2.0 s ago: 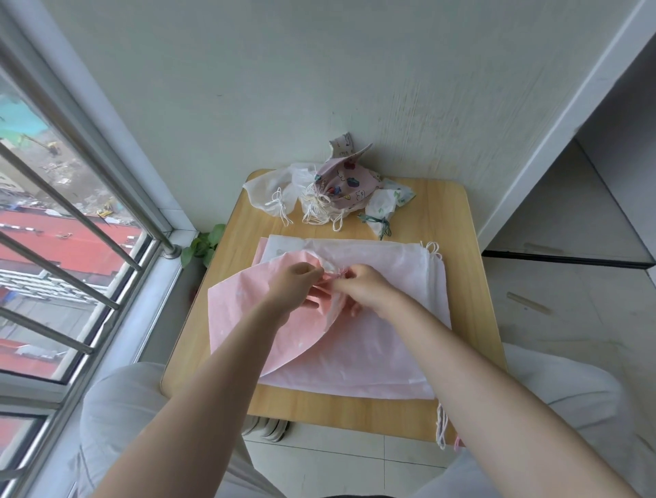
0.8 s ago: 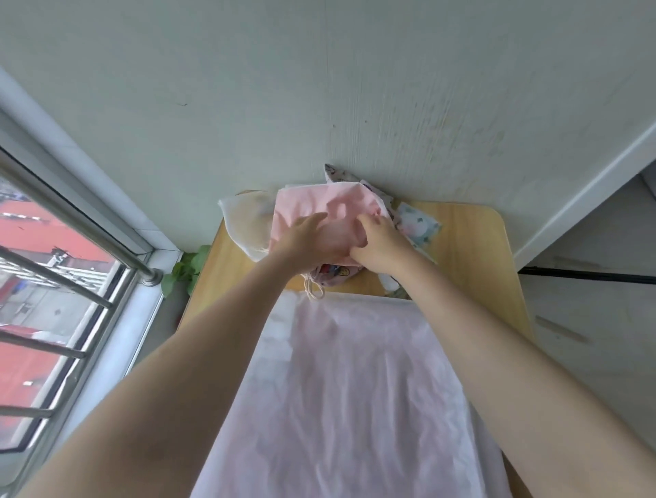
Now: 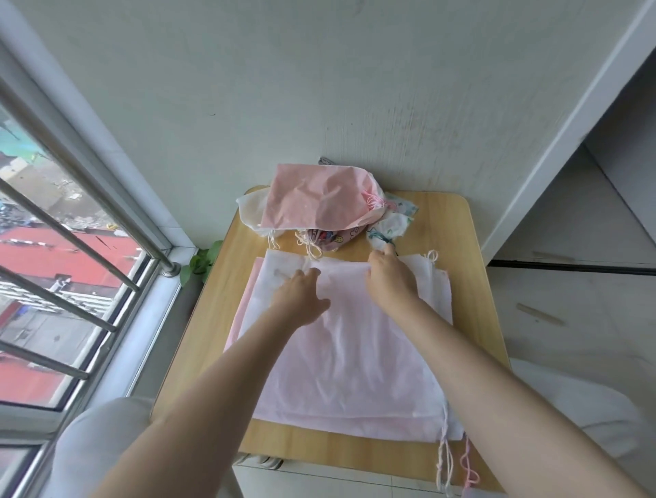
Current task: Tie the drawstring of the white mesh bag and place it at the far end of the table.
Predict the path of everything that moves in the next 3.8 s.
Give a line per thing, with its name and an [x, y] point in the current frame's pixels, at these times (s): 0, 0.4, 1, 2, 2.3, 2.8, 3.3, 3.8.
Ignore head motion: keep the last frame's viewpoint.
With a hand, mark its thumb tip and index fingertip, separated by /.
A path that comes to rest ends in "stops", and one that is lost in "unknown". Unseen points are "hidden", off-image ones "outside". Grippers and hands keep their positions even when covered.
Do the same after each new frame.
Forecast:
white mesh drawstring bag: [343, 337] [348, 349] [356, 375] [361, 381] [355, 383] [356, 384] [357, 381] [351, 386]
left hand: [328, 300]/[318, 270] [349, 290]/[353, 278] [321, 287]/[310, 301] [295, 308]/[299, 309] [297, 300]/[297, 315] [295, 300]/[302, 309] [286, 295]/[298, 299] [256, 290]/[252, 312]
right hand: [380, 273]/[376, 267] [371, 285]/[367, 291] [342, 274]/[339, 267] [392, 277]/[396, 268] [397, 289]/[394, 281] [402, 300]/[400, 293] [405, 269]/[398, 278] [426, 270]/[416, 270]

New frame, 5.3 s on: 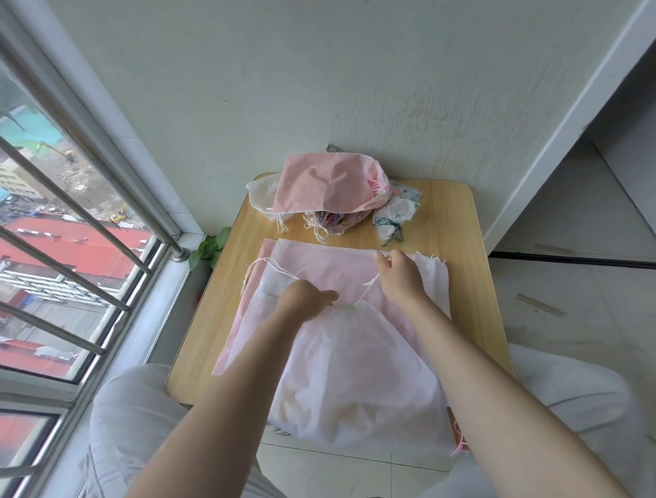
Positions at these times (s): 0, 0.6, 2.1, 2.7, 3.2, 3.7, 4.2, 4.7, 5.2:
left hand: [333, 294]/[322, 311] [327, 282]/[335, 288] [344, 271]/[343, 292] [346, 285]/[349, 282] [338, 287]/[346, 280] [327, 277]/[341, 273] [334, 274]/[336, 271] [316, 263]/[317, 276] [309, 272]/[309, 286]
right hand: [379, 251]/[384, 265] [349, 279]/[367, 300] [342, 257]/[344, 283] [343, 291]/[352, 300] [343, 288]/[336, 285] [334, 286]/[330, 294] [346, 278]/[344, 283] [397, 231]/[395, 240] [345, 281]/[364, 295]

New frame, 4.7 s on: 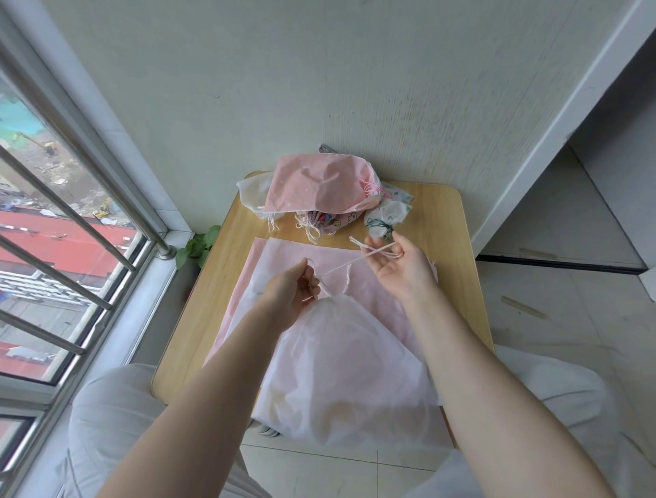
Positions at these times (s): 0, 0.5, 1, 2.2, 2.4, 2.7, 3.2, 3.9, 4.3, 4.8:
left hand: [308, 263]/[308, 276] [300, 272]/[301, 286] [294, 287]/[296, 303] [333, 276]/[330, 289] [342, 288]/[329, 306] [328, 276]/[338, 292] [321, 279]/[333, 285] [334, 269]/[319, 273] [333, 288]/[332, 288] [336, 285]/[328, 292]
right hand: [389, 233]/[387, 242] [336, 282]/[355, 296] [343, 284]/[357, 291] [349, 274]/[349, 284] [337, 250]/[339, 260] [349, 253]/[334, 244] [349, 287]/[348, 288] [338, 287]/[344, 278] [336, 282]/[338, 280] [340, 285]/[337, 287]

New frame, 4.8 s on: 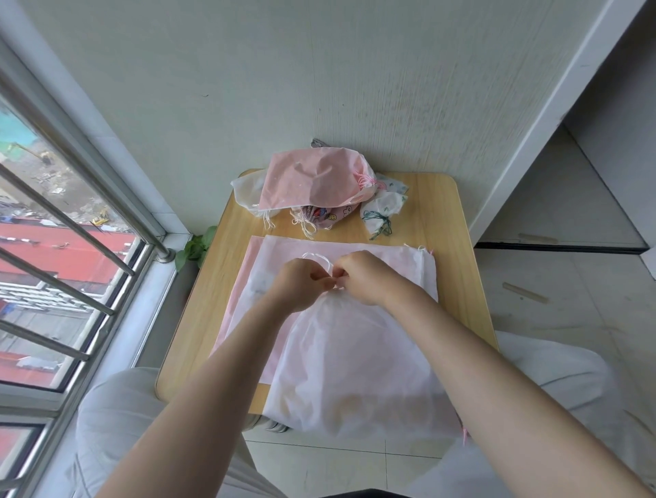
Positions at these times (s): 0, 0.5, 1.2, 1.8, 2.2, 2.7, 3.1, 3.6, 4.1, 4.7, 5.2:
white mesh drawstring bag: [351, 366] [349, 363] [346, 363] [351, 360] [365, 311] [353, 168] [353, 176] stops
white mesh drawstring bag: [282, 255] [282, 255] [282, 255] [282, 255] [282, 255] [282, 255] [282, 255] [342, 311] [343, 312] [360, 338] [327, 361]
left hand: [333, 278]/[326, 286] [332, 280]/[328, 281] [321, 272]/[309, 276] [350, 293]/[343, 283] [321, 208]/[314, 217] [274, 185]/[271, 180] [320, 269]/[313, 255] [325, 266]/[322, 237] [343, 242]/[343, 247] [335, 243]/[339, 257] [274, 234]/[283, 242]
right hand: [337, 278]/[334, 281] [339, 280]/[341, 283] [337, 277]/[342, 277] [339, 259]/[345, 258] [377, 222]/[375, 219] [332, 209]/[340, 178] [353, 245]/[352, 240] [378, 253]/[367, 248] [401, 268]/[403, 266] [354, 238]/[347, 231] [298, 270]/[286, 252]

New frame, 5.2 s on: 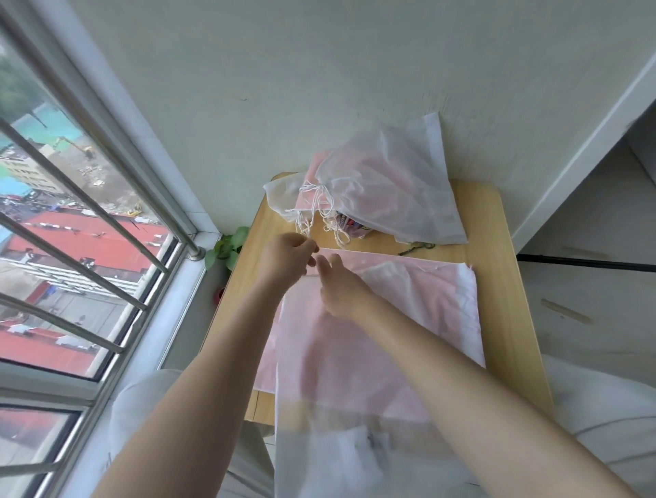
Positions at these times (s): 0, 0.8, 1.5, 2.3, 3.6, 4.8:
white mesh drawstring bag: [364, 385] [376, 381] [381, 396] [385, 399] [379, 401] [378, 399]
left hand: [309, 244]/[317, 253] [328, 288]/[324, 289] [286, 265]/[284, 283] [294, 267]/[292, 281] [330, 272]/[340, 293] [360, 273]/[369, 276]
right hand: [330, 281]/[318, 261] [415, 261]/[414, 275] [450, 251]/[461, 260] [444, 254]/[446, 267] [390, 272]/[399, 278] [363, 290]/[367, 302]

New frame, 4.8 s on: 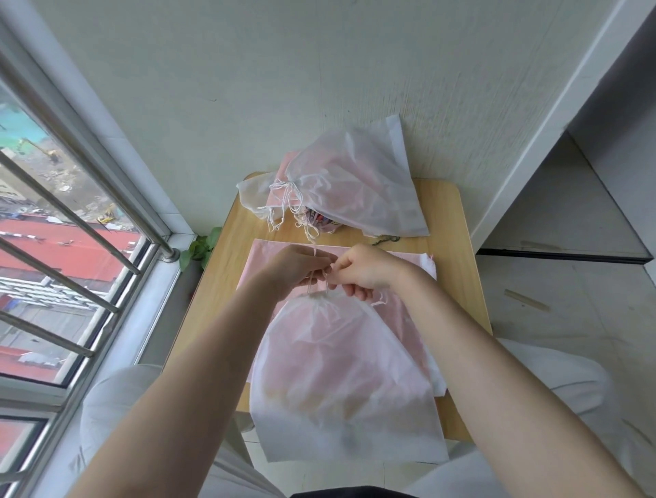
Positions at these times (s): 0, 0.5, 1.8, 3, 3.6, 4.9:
left hand: [327, 263]/[335, 265] [312, 282]/[325, 278] [303, 264]/[315, 268] [254, 275]/[270, 279] [325, 283]/[314, 289] [322, 269]/[333, 282]
right hand: [329, 278]/[333, 289] [328, 268]/[316, 271] [321, 276]/[309, 276] [341, 267]/[359, 274] [340, 257]/[350, 260] [339, 238]/[344, 197]

